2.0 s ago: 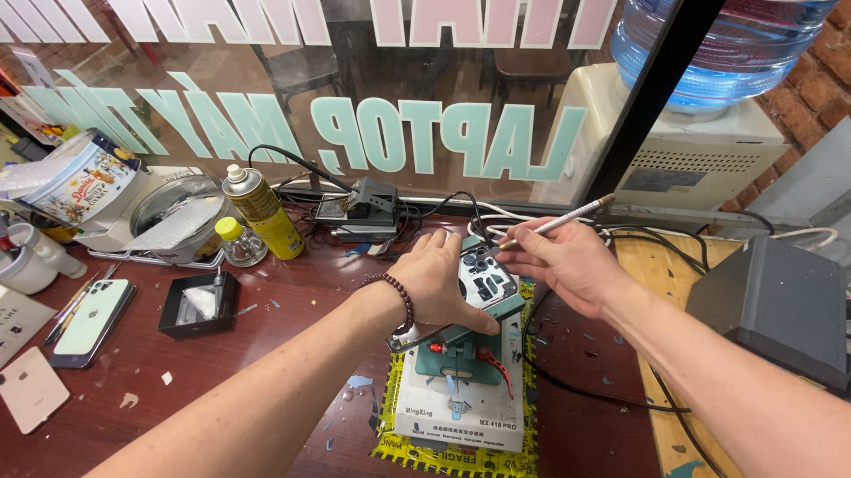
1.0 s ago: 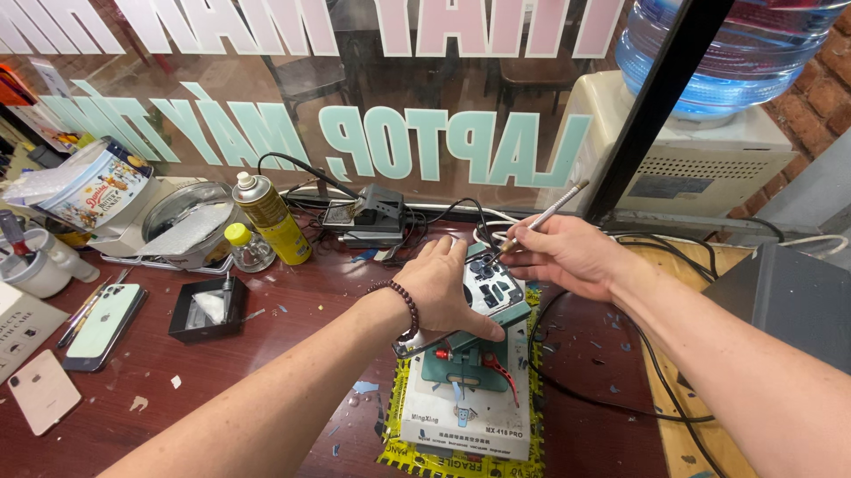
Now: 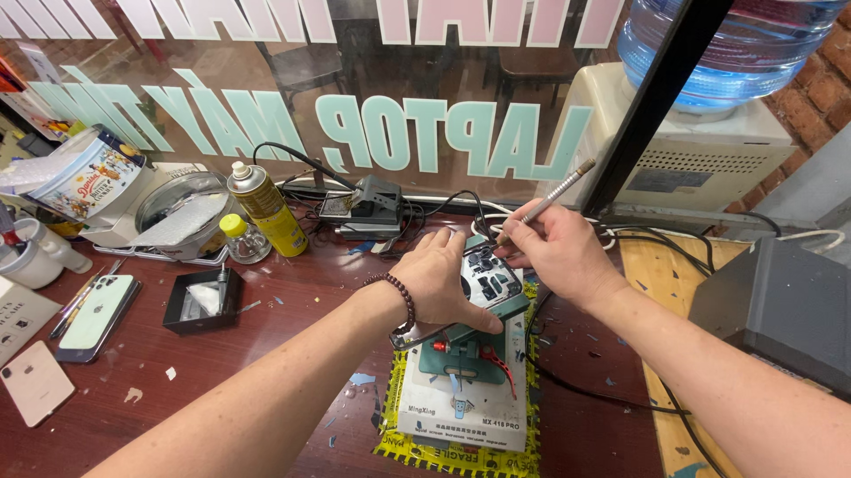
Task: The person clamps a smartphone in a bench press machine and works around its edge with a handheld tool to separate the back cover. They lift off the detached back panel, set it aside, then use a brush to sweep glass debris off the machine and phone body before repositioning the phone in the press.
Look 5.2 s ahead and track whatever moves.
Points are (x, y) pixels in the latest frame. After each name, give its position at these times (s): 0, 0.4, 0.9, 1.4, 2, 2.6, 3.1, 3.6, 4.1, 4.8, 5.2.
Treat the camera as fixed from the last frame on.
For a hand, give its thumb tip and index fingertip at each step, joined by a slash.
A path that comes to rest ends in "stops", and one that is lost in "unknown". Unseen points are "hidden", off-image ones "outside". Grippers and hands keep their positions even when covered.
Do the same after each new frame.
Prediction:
silver metal craft knife: (543, 206) (545, 199) (533, 198) (493, 176) (535, 203) (556, 242) (528, 304) (545, 268) (550, 256) (607, 234) (541, 341)
smartphone back housing frame: (471, 287) (471, 288) (472, 288) (472, 287) (471, 290) (470, 289) (464, 290) (468, 287) (469, 287) (445, 296) (456, 300)
left hand: (494, 337)/(455, 244) (494, 337)/(456, 247) (495, 338)/(456, 245) (494, 336)/(458, 244) (493, 337)/(455, 248) (492, 339)/(453, 239) (491, 340)/(452, 236) (492, 338)/(451, 238) (490, 337)/(452, 248) (465, 281)/(438, 218) (434, 375)/(430, 252)
right hand: (510, 223)/(505, 228) (515, 219)/(508, 224) (504, 218)/(501, 225) (481, 195)/(487, 200) (504, 221)/(504, 223) (511, 257)/(504, 251) (498, 281)/(493, 267) (505, 269)/(501, 257) (512, 250)/(508, 248) (581, 225)/(565, 248) (510, 335)/(524, 349)

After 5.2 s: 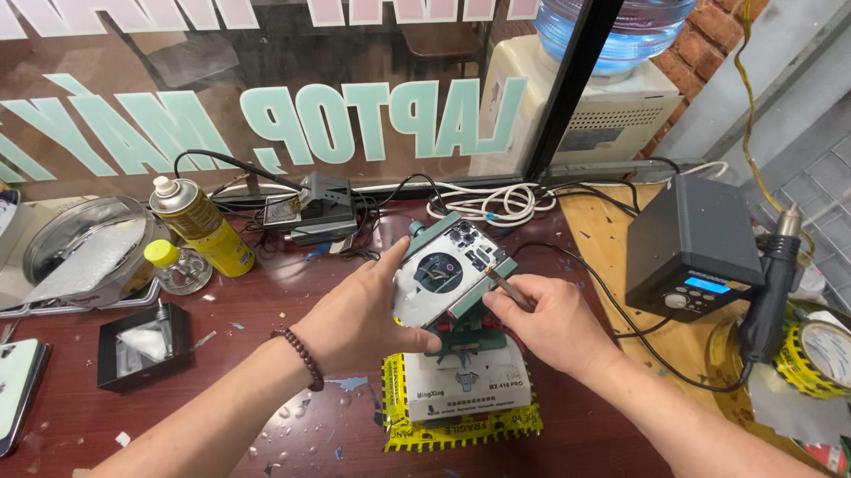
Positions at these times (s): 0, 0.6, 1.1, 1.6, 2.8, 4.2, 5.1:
silver metal craft knife: (519, 297) (517, 309) (549, 277) (561, 268) (533, 261) (552, 262) (523, 207)
smartphone back housing frame: (439, 276) (437, 276) (437, 276) (437, 276) (437, 276) (442, 219) (325, 248)
left hand: (433, 354)/(399, 237) (437, 220)/(440, 229) (440, 217)/(444, 229) (428, 215)/(441, 227) (421, 209)/(432, 223) (437, 268)/(399, 225) (295, 239)/(350, 251)
right hand: (491, 299)/(504, 309) (488, 297)/(494, 324) (521, 269)/(518, 295) (534, 264)/(530, 289) (509, 259)/(505, 283) (526, 258)/(519, 280) (494, 205)/(493, 226)

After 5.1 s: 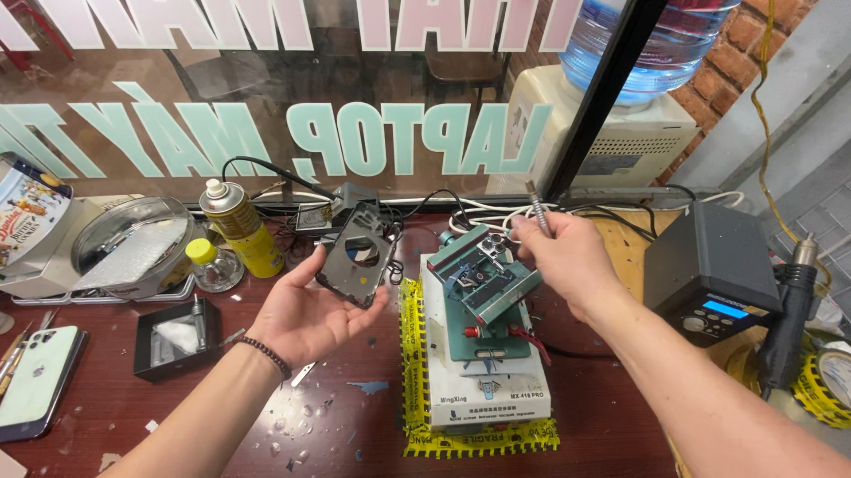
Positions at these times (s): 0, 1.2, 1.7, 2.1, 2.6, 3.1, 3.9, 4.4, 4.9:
silver metal craft knife: (544, 226) (531, 234) (546, 247) (543, 266) (553, 255) (578, 233) (425, 211) (411, 251) (427, 239)
smartphone back housing frame: (359, 254) (367, 260) (396, 226) (399, 231) (401, 242) (403, 249) (302, 269) (295, 300) (300, 321)
small camera lens plate: (492, 247) (493, 246) (525, 248) (527, 243) (528, 238) (530, 233) (368, 219) (360, 257) (363, 236)
left hand: (326, 245)/(375, 259) (355, 283)/(371, 295) (386, 272)/(400, 276) (392, 277)/(405, 282) (406, 297)/(389, 281) (400, 313)/(350, 238) (239, 291)/(322, 288) (310, 337)/(280, 322) (330, 327)/(304, 297)
right hand: (516, 222)/(514, 242) (504, 253)/(509, 254) (538, 260)/(547, 249) (539, 276)/(548, 268) (535, 266)/(544, 260) (548, 238)/(550, 239) (398, 218)/(403, 221) (385, 256)/(390, 260) (398, 242)/(399, 244)

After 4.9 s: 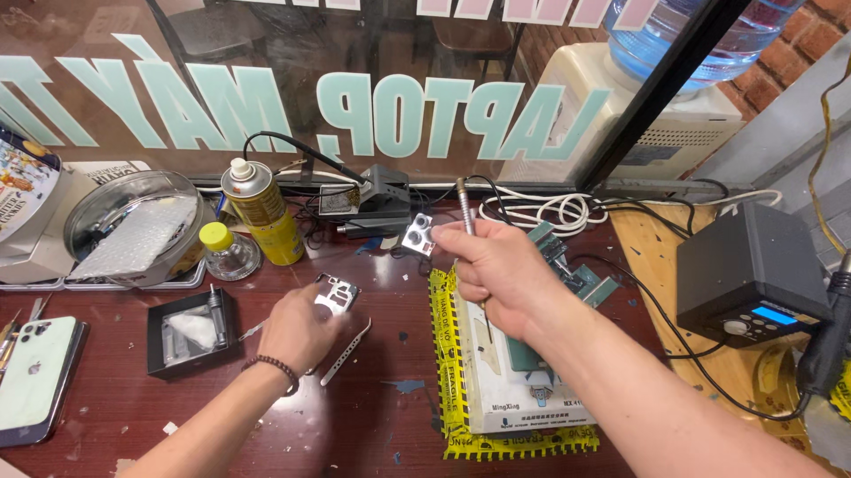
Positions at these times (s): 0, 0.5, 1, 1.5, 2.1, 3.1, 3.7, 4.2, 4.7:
silver metal craft knife: (471, 232) (561, 228) (601, 240) (604, 241) (596, 251) (642, 267) (557, 248) (564, 239) (605, 237)
small camera lens plate: (420, 234) (505, 231) (548, 229) (567, 238) (541, 247) (539, 247) (464, 237) (470, 240) (523, 216)
left hand: (351, 317)/(321, 284) (498, 270)/(487, 191) (537, 252)/(532, 236) (576, 266)/(555, 215) (548, 274)/(529, 232) (548, 276)/(525, 232) (482, 259)/(462, 230) (487, 260)/(471, 238) (509, 209)/(523, 211)
right hand: (439, 234)/(439, 237) (534, 225)/(530, 233) (575, 233)/(569, 234) (584, 239)/(565, 233) (565, 244)/(555, 251) (607, 267)/(612, 272) (540, 263)/(542, 259) (547, 256)/(549, 258) (580, 230)/(577, 243)

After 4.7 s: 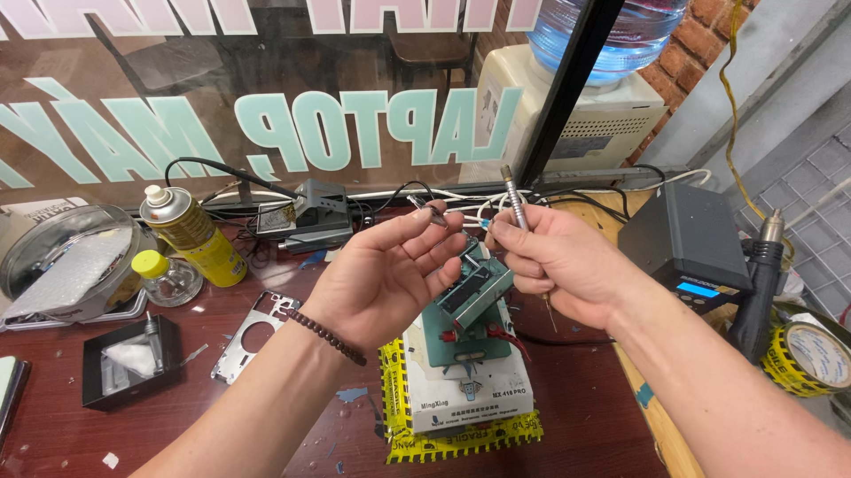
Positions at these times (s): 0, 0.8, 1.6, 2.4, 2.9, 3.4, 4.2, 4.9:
silver metal craft knife: (524, 228) (518, 231) (519, 227) (522, 222) (525, 220) (508, 225) (360, 301) (372, 291)
small camera lens plate: (436, 215) (426, 215) (464, 244) (454, 238) (461, 244) (456, 249) (326, 297) (278, 336)
left hand: (421, 210)/(437, 211) (412, 214)/(429, 212) (461, 267)/(460, 239) (427, 238)/(454, 244) (435, 244)/(463, 253) (430, 251)/(459, 257) (337, 310)/(348, 312) (274, 333)/(266, 331)
right hand: (500, 224)/(500, 237) (488, 247)/(489, 242) (490, 240)/(487, 221) (499, 235)/(495, 226) (506, 231)/(503, 222) (481, 241)/(479, 232) (342, 322)/(347, 294) (359, 305)/(365, 291)

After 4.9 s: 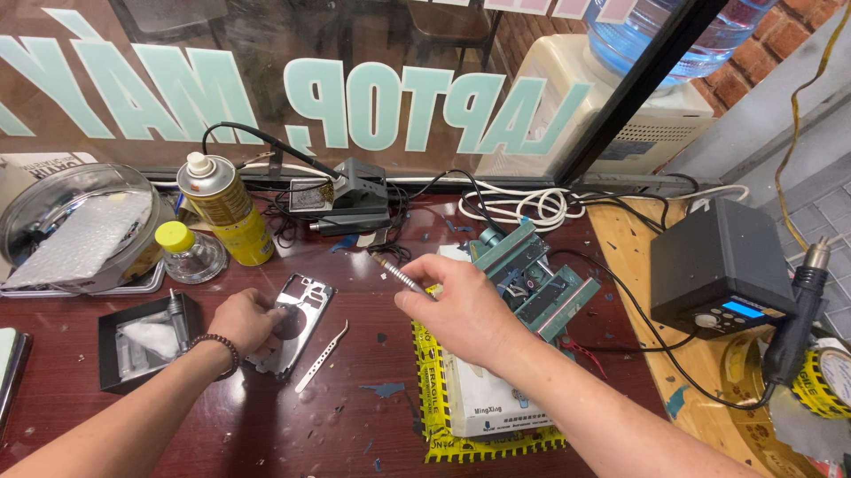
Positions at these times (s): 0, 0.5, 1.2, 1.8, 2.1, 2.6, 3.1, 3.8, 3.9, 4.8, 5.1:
silver metal craft knife: (412, 284) (570, 204) (558, 220) (343, 271) (354, 333) (374, 323) (396, 286) (390, 276) (389, 274) (360, 342) (374, 342)
left hand: (284, 315)/(273, 311) (287, 300)/(269, 306) (523, 218)/(523, 223) (358, 220)/(360, 231) (382, 316)/(381, 323) (414, 299)/(414, 286) (427, 253)/(430, 274) (426, 249)/(427, 254) (427, 249)/(426, 253) (383, 306)/(382, 309) (385, 316)/(383, 322)
right hand: (400, 299)/(403, 283) (553, 197)/(547, 200) (555, 237)/(555, 226) (591, 293)/(587, 293) (556, 266)/(556, 269) (549, 260)/(543, 265) (552, 266)/(539, 272) (542, 268)/(534, 275) (542, 268)/(533, 276) (489, 305)/(490, 299) (372, 372)/(385, 354)

